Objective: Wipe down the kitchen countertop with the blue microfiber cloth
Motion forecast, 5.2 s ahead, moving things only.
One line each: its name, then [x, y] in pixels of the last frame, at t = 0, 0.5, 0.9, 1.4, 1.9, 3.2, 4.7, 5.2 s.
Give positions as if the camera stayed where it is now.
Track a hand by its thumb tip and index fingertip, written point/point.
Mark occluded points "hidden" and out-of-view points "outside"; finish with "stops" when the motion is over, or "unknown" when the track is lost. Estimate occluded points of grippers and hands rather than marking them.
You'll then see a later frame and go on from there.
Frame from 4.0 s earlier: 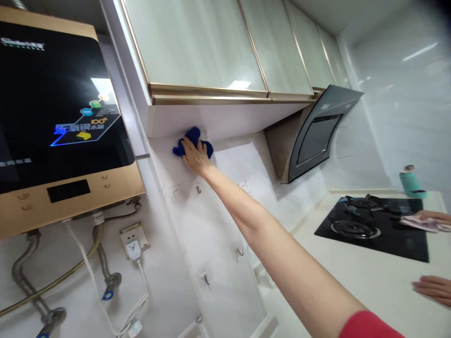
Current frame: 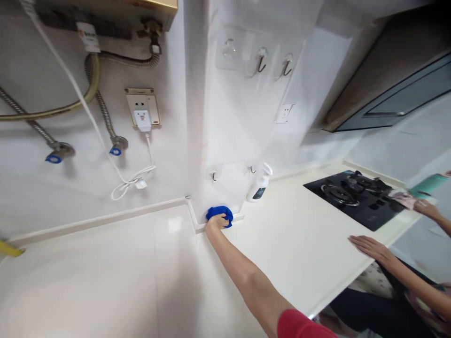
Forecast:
blue microfiber cloth: [220, 215] [180, 238] [158, 302] [157, 309] [153, 325] outside outside outside
right hand: [206, 206]/[207, 205] [183, 221]/[174, 230] [174, 268]/[171, 258] [170, 300]/[172, 298] [177, 291]/[165, 286] outside unknown

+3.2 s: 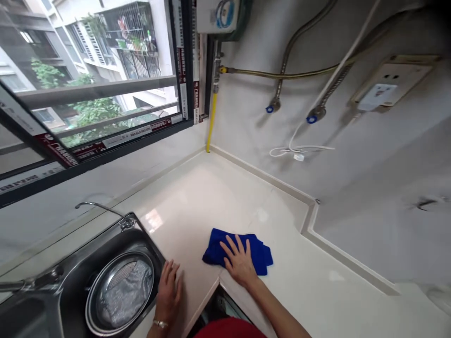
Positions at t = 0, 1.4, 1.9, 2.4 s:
blue microfiber cloth: [238, 251] [156, 208] [151, 200] [173, 206]
right hand: [228, 257]/[220, 243] [145, 220]/[139, 210] [137, 208]/[133, 200] [161, 214]/[159, 205]

